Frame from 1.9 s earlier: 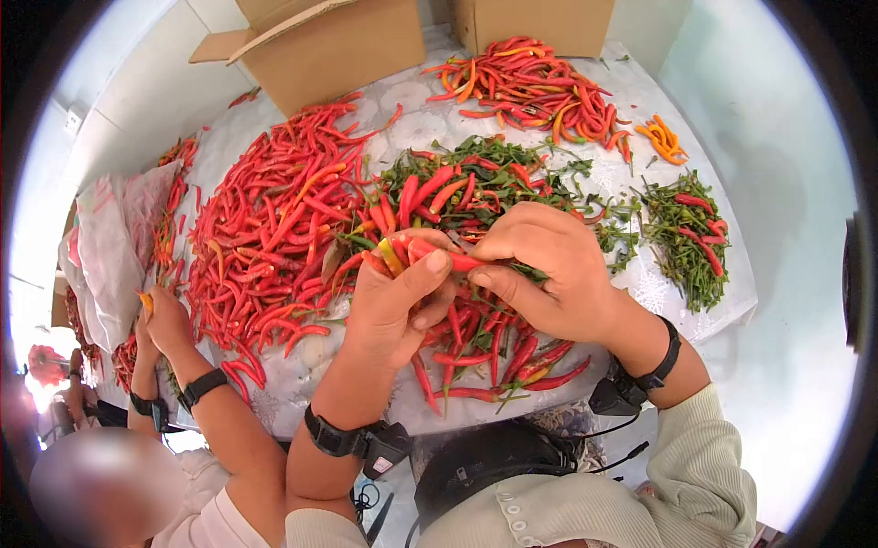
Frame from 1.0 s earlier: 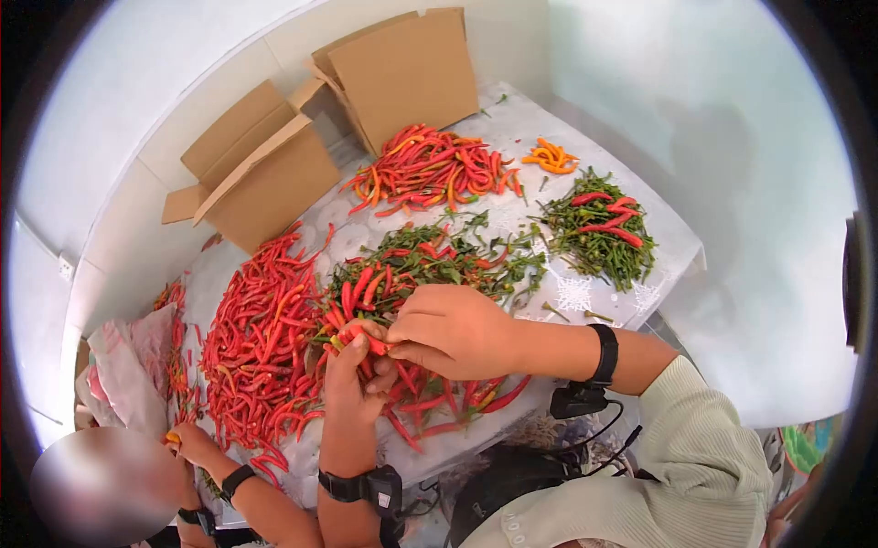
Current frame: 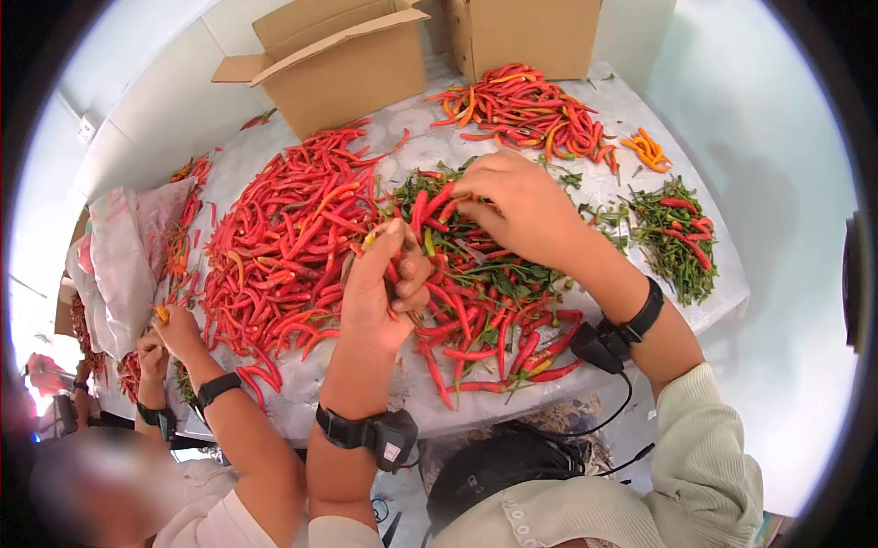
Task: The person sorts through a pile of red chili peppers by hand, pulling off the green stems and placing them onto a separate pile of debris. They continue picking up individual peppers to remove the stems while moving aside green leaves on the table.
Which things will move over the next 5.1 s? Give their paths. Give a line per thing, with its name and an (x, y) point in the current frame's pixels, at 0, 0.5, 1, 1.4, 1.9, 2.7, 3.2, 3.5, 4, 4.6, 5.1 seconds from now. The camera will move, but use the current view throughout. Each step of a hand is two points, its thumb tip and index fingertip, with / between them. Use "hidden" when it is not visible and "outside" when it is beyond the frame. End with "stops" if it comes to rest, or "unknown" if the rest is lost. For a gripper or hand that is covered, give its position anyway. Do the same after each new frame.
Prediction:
bunch of chili peppers: (384, 258) (401, 251) (418, 262) (385, 247) (385, 246) (375, 251) (412, 252) (376, 246) (391, 243) stops
orange chili pepper: hidden (492, 199) (455, 241) (400, 224) hidden hidden hidden hidden hidden hidden hidden
green chili pepper: hidden hidden hidden hidden (441, 224) (465, 206) (461, 262) (394, 260) (407, 273) stops
left hand: (394, 227)/(401, 240) (424, 237)/(427, 242) (441, 244)/(449, 237) (403, 230)/(408, 219) (394, 227)/(405, 232) (390, 230)/(394, 234) (439, 244)/(438, 230) (374, 225)/(392, 228) (400, 236)/(411, 225) (403, 234)/(413, 236) (410, 239)/(418, 230)
right hand: (472, 213)/(467, 197) (503, 180)/(500, 170) (467, 243)/(461, 228) (488, 224)/(489, 206) (543, 201)/(538, 196) (484, 218)/(479, 198) (460, 247)/(459, 235) (518, 248)/(518, 229) (538, 215)/(537, 200) (556, 191)/(549, 182) (543, 201)/(543, 201)

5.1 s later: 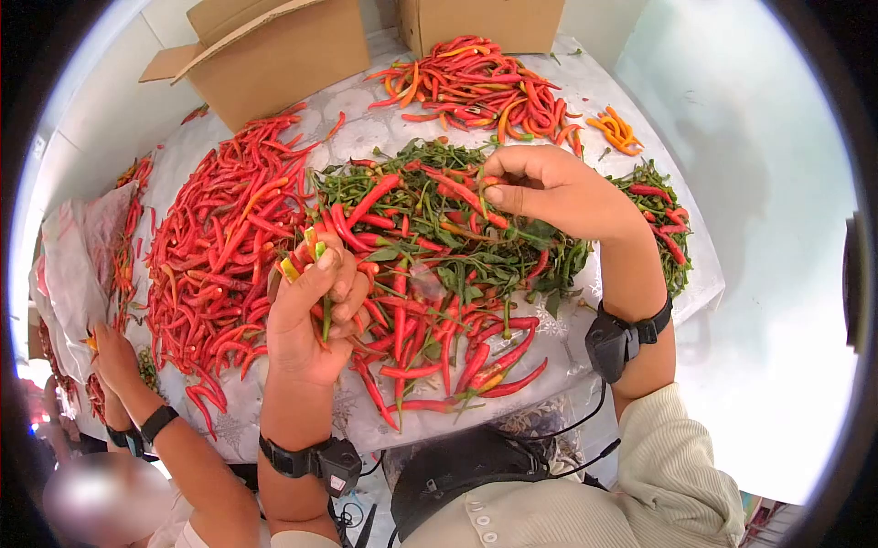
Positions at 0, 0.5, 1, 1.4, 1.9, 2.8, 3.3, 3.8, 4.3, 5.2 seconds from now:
bunch of chili peppers: (307, 260) (308, 260) (316, 260) (365, 283) (374, 287) (374, 283) (365, 284) (330, 269) (361, 288) (372, 278)
orange-red chili pepper: (466, 196) (466, 196) (454, 236) (395, 319) (406, 298) (412, 284) hidden hidden hidden hidden
thick red chili pepper: hidden hidden hidden hidden hidden (477, 218) (465, 208) (453, 199) (402, 318) (394, 294)
left hand: (322, 256)/(333, 243) (324, 252)/(334, 249) (329, 253)/(341, 250) (395, 285)/(399, 263) (407, 296)/(405, 276) (408, 301)/(400, 263) (399, 298)/(396, 264) (347, 263)/(369, 250) (391, 288)/(407, 277) (389, 283)/(404, 265)
right hand: (489, 196)/(489, 195) (530, 197)/(529, 185) (500, 243)/(500, 226) (440, 290)/(429, 269) (446, 274)/(444, 259) (523, 169)/(524, 157) (462, 217)/(461, 215) (480, 206)/(478, 190) (435, 300)/(431, 275) (432, 260)/(438, 253)

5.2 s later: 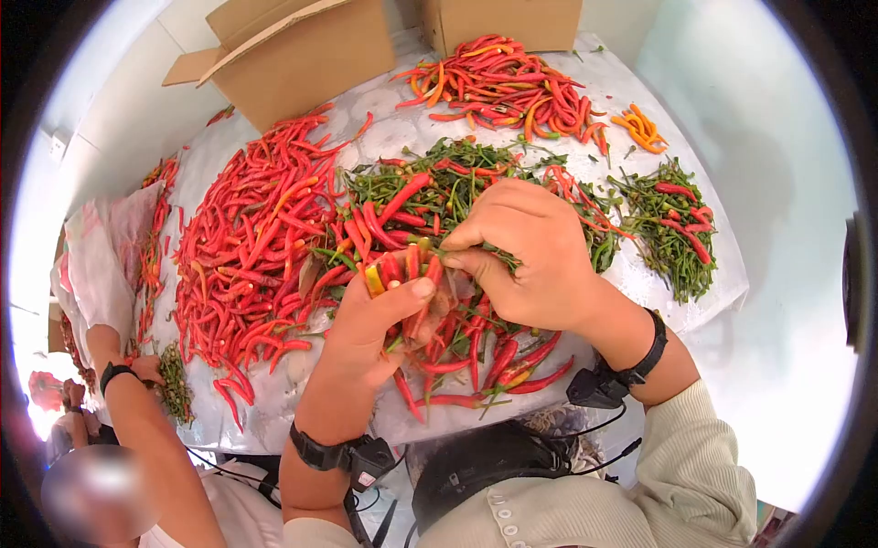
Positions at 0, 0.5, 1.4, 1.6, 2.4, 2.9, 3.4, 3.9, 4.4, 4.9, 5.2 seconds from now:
bunch of chili peppers: (403, 274) (381, 269) (384, 272) (388, 272) (385, 272) (395, 271) (390, 279) (376, 275) (396, 276) (395, 279) (394, 285)
thick red chili pepper: (425, 290) (392, 279) (400, 285) (404, 284) hidden hidden hidden hidden hidden hidden hidden
long red chili pepper: hidden (510, 203) (510, 203) (510, 203) (531, 222) (478, 268) (409, 324) (399, 320) (420, 327) (402, 341) (404, 328)
curved orange-red chili pepper: hidden hidden (481, 170) (481, 170) (481, 170) (481, 170) (478, 170) (499, 175) (465, 278) (417, 302) (395, 311)
left hand: (420, 279)/(435, 262) (391, 274)/(403, 248) (400, 283)/(411, 268) (411, 287)/(419, 269) (405, 286)/(412, 264) (413, 276)/(424, 263) (401, 291)/(418, 281) (397, 284)/(407, 274) (432, 285)/(424, 266) (405, 292)/(428, 265) (384, 274)/(410, 275)
right hand: (462, 257)/(469, 251) (611, 199)/(624, 198) (608, 159)/(599, 143) (547, 174)/(527, 158) (549, 210)/(549, 195) (491, 259)/(485, 239) (502, 170)/(504, 158) (504, 185)/(506, 176) (459, 242)/(451, 237) (559, 163)/(563, 142) (565, 223)/(562, 203)

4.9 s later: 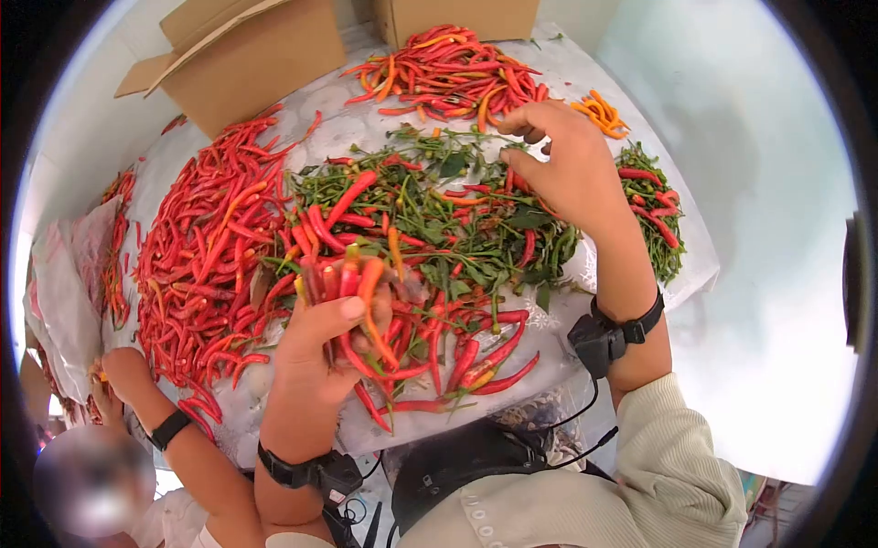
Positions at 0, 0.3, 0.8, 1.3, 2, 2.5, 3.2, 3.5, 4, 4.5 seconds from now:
bunch of chili peppers: (340, 288) (338, 295) (318, 277) (308, 285) (310, 286) (303, 285) (300, 291) (299, 293) (308, 292) (313, 278)
curved orange-red chili pepper: (369, 308) (346, 320) hidden hidden hidden hidden hidden hidden hidden hidden
green and orange chili pepper: hidden hidden hidden hidden hidden hidden hidden (567, 179) (400, 194) (373, 248)
left hand: (350, 302)/(375, 270) (326, 285)/(355, 283) (314, 271)/(329, 267) (331, 289)/(338, 271) (327, 276)/(333, 266) (313, 273)/(321, 273) (291, 272)/(306, 268) (291, 269)/(308, 269) (330, 279)/(332, 265) (346, 269)/(337, 253)
right hand: (513, 152)/(517, 130) (522, 215)/(518, 194) (571, 215)/(561, 191) (603, 186)/(595, 183) (400, 265)/(399, 254) (571, 217)/(566, 200) (564, 235)/(553, 221) (570, 198)/(569, 170) (387, 251)/(392, 215) (403, 246)/(389, 233)

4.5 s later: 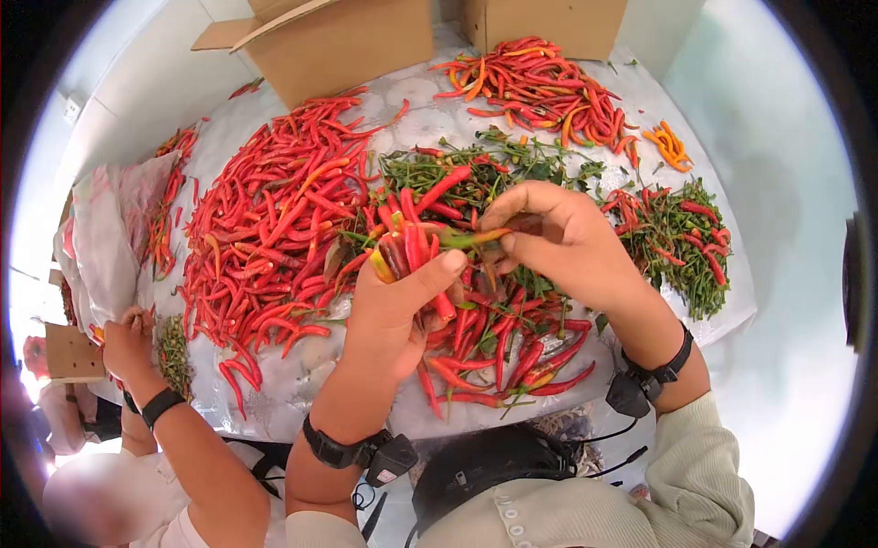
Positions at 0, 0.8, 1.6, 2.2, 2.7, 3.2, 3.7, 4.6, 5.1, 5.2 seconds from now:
bunch of chili peppers: (412, 258) (433, 274) (422, 275) (367, 282) (405, 251) (435, 294) (440, 273) (588, 123) (551, 28) (542, 26)
green and orange chili pepper: (475, 238) (481, 320) (444, 343) (345, 299) (426, 320) (445, 361) (437, 333) (595, 219) hidden hidden
thin yellow-orange chili pepper: hidden hidden hidden (489, 252) (475, 237) (468, 285) hidden hidden hidden hidden
left hand: (450, 253)/(437, 237) (471, 273)/(462, 248) (440, 290)/(449, 259) (344, 239)/(367, 244) (418, 255)/(440, 241) (463, 309)/(472, 286) (457, 287)/(463, 279) (627, 148)/(603, 126) (563, 52)/(549, 38) (540, 45)/(534, 22)
right hand: (504, 241)/(493, 227) (497, 260)/(499, 242) (553, 212)/(542, 209) (520, 231)/(507, 223) (517, 223)/(506, 210) (503, 289)/(499, 280) (501, 272)/(515, 257) (555, 251)/(556, 220) (567, 265)/(573, 246) (566, 265)/(571, 246)

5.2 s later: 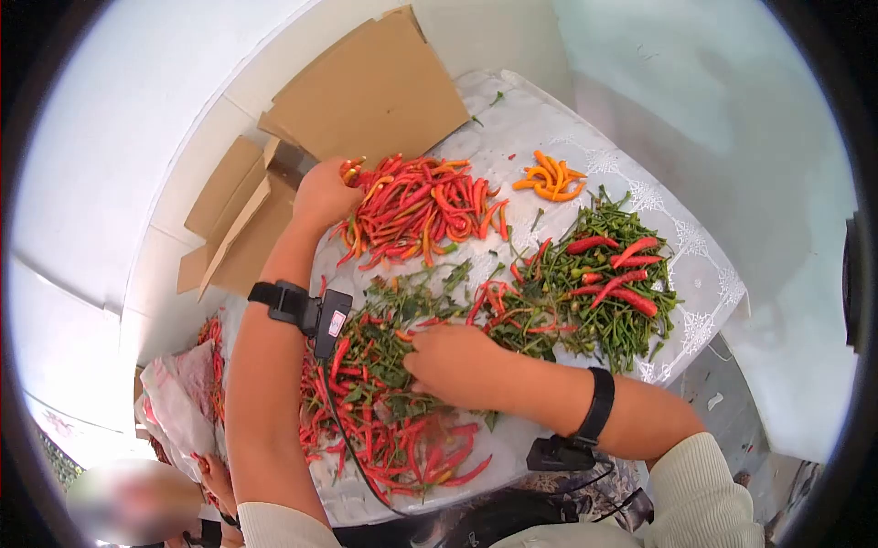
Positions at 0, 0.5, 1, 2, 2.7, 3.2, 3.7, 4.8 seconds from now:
slender orange chili pepper: hidden (409, 336) (409, 336) (413, 328) (343, 422) (333, 412) (329, 413) (321, 418)
clump of green leaves and stems: (401, 367) (400, 364) (417, 372) (449, 405) (449, 405) (449, 405) (456, 383) (484, 355)
left hand: (359, 195)/(349, 173) (369, 182)/(351, 151) (294, 403)/(294, 385) (332, 432)/(338, 426) (320, 422)/(327, 412) (324, 424)/(329, 416) (325, 421)/(333, 421) (320, 427)/(329, 425)
right hand: (423, 390)/(429, 370) (422, 394)/(428, 373) (444, 367)/(434, 350) (422, 336)/(424, 330) (427, 386)/(423, 369) (415, 356)/(405, 347) (442, 338)/(433, 321) (503, 319)/(496, 305)

